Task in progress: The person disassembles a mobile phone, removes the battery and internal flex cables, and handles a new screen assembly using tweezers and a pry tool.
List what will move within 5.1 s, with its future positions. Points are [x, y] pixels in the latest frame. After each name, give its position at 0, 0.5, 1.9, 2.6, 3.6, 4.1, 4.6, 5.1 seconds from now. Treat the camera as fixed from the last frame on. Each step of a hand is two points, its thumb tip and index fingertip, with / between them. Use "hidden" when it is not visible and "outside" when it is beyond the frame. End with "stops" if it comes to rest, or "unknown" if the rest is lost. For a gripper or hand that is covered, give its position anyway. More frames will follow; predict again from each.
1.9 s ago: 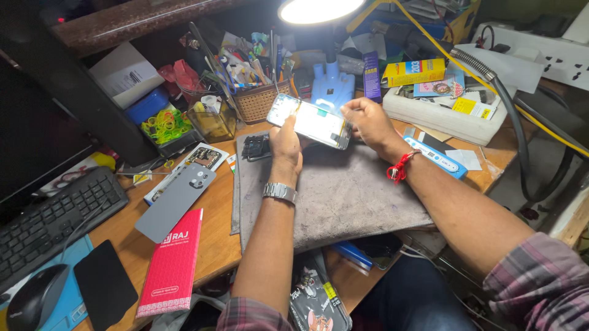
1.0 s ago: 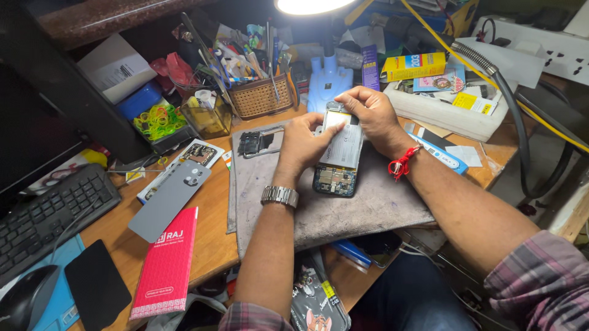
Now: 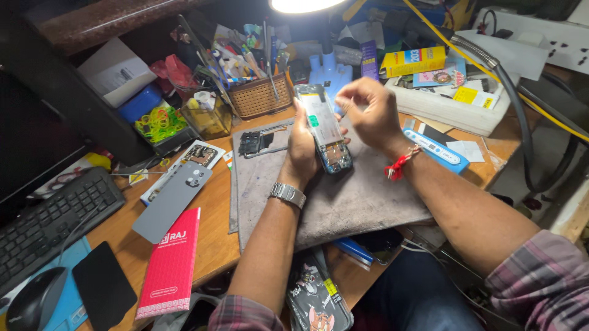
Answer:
opened phone chassis: [323, 129] [314, 127] [317, 127] [314, 124] [326, 146] [325, 137] [314, 151] [317, 149]
silver phone battery with green pull tab: [321, 120] [309, 115] [312, 114] hidden [323, 140] [323, 116] [313, 145] [316, 142]
left hand: [294, 101]/[334, 104] [288, 102]/[326, 104] [295, 102]/[323, 102] [301, 100]/[292, 80] [320, 117]/[322, 92] [297, 96]/[326, 82] [322, 116]/[320, 91] [317, 116]/[316, 86]
right hand: [339, 99]/[340, 96] [317, 126]/[310, 114] [317, 118]/[314, 114] [324, 103]/[327, 92] [325, 130]/[313, 131] [322, 126]/[333, 138] [310, 146]/[315, 149] [324, 124]/[325, 140]

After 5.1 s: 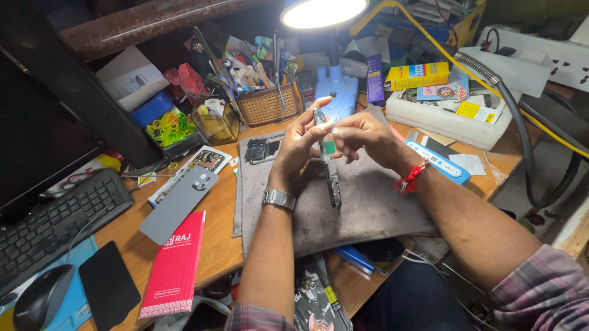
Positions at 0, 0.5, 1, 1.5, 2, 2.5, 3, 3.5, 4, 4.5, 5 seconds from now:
opened phone chassis: [328, 158] [333, 156] [331, 159] [329, 163] [334, 153] [334, 147] [337, 153] [335, 153] [334, 154] [336, 152] [340, 165]
left hand: [329, 126]/[329, 98] [335, 128]/[332, 99] [324, 132]/[328, 111] [324, 131]/[331, 113] [355, 162]/[338, 103] [337, 147]/[335, 100] [342, 158]/[338, 102] [335, 161]/[332, 103] [335, 161]/[328, 104] [341, 152]/[330, 99] [356, 129]/[351, 102]
right hand: [336, 135]/[336, 150] [331, 140]/[331, 155] [330, 143]/[339, 160] [332, 144]/[341, 159] [332, 139]/[337, 154] [348, 115]/[343, 150] [338, 134]/[347, 152] [338, 134]/[354, 154] [340, 133]/[357, 155] [341, 131]/[357, 150] [334, 156]/[330, 155]

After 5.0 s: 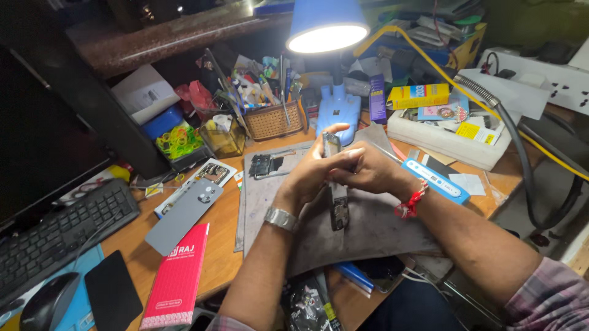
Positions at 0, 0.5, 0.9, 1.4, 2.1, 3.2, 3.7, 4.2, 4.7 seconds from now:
opened phone chassis: [337, 185] [334, 185] [334, 183] [337, 183] [333, 194] [337, 199] [337, 200] [337, 200] [342, 192]
left hand: [351, 152]/[347, 126] [338, 153]/[339, 128] [338, 146]/[336, 132] [333, 153]/[332, 140] [326, 165]/[329, 149] [330, 170]/[329, 152] [333, 172]/[328, 152] [334, 172]/[329, 151] [334, 164]/[331, 146]
right hand: [331, 176]/[328, 175] [331, 171]/[336, 182] [332, 165]/[341, 184] [333, 167]/[334, 178] [334, 175]/[341, 191] [344, 180]/[359, 199] [345, 181]/[360, 199] [346, 180]/[359, 198] [347, 171]/[356, 190]

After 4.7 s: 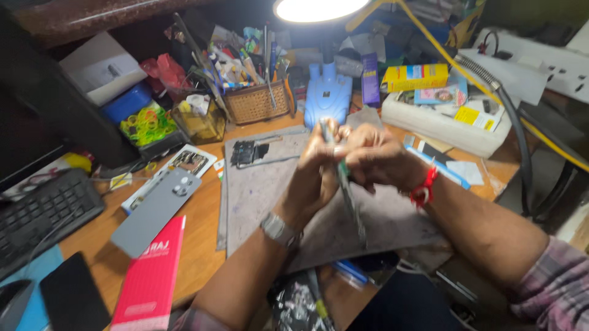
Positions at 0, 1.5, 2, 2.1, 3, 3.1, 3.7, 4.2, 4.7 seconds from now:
opened phone chassis: [345, 187] [341, 199] [338, 199] [337, 199] [339, 200] [338, 200] [308, 179] [301, 182] [324, 151]
silver phone battery with green pull tab: hidden hidden hidden hidden [338, 181] [340, 187] [335, 144] [320, 156] [339, 137]
left hand: [337, 155]/[333, 133] [337, 166]/[332, 139] [335, 170]/[327, 139] [333, 171]/[326, 137] [338, 175]/[327, 139] [320, 171]/[322, 141] [272, 139]/[289, 123] [265, 147]/[277, 124] [313, 132]/[323, 129]
right hand: [352, 163]/[360, 184] [345, 176]/[329, 177] [345, 178]/[356, 196] [345, 179]/[359, 198] [347, 184]/[367, 202] [358, 169]/[369, 189] [347, 128]/[348, 143] [323, 161]/[320, 143] [345, 136]/[336, 121]

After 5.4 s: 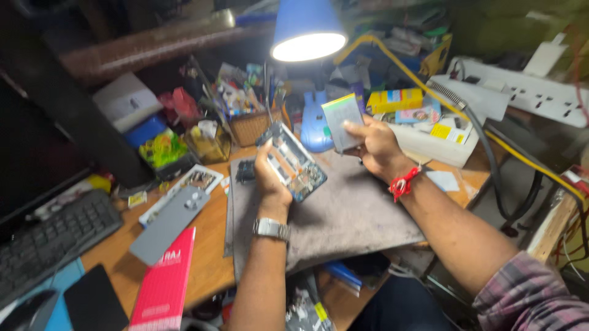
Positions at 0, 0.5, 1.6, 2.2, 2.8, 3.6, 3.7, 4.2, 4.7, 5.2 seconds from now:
opened phone chassis: [293, 163] [297, 164] [270, 159] [271, 160] [270, 159] [274, 153] [273, 153] [284, 144] [321, 166] [281, 159]
silver phone battery with green pull tab: [343, 122] [350, 120] [327, 146] [328, 147] [378, 117] [426, 164] [423, 171] stops
left hand: [268, 143]/[285, 135] [263, 141]/[284, 134] [231, 156]/[240, 142] [232, 156]/[242, 141] [229, 156]/[244, 141] [229, 156]/[249, 135] [228, 155]/[249, 135] [229, 155]/[259, 129] [271, 141]/[315, 142] [232, 145]/[275, 130]
right hand: [348, 123]/[339, 118] [353, 121]/[349, 118] [337, 144]/[329, 126] [336, 146]/[329, 123] [384, 117]/[381, 100] [411, 156]/[404, 146] [404, 148]/[397, 139] [309, 148]/[309, 137] [308, 125]/[309, 118] [304, 151]/[297, 147]

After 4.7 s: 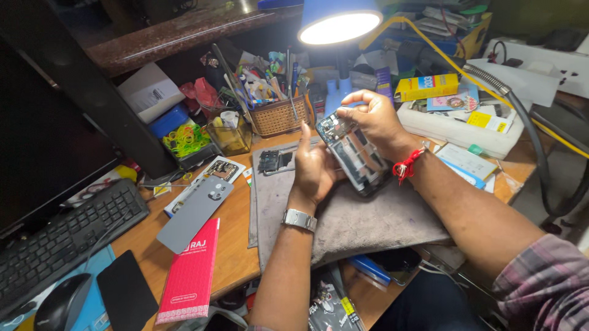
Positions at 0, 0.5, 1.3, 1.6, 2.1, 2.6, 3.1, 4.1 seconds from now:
opened phone chassis: [352, 153] [310, 145] [282, 152] [272, 155] [288, 145] [308, 135] [312, 140] [319, 142]
left hand: [301, 126]/[347, 127] [260, 130]/[304, 114] [232, 153]/[269, 127] [224, 161]/[256, 134] [236, 145]/[276, 120] [277, 134]/[306, 119] [295, 132]/[310, 121] [300, 135]/[312, 123]
right hand: [341, 109]/[341, 102] [336, 137]/[328, 132] [326, 178]/[317, 168] [318, 178]/[310, 171] [325, 150]/[324, 139] [317, 158]/[315, 146] [321, 154]/[319, 153] [328, 144]/[331, 147]

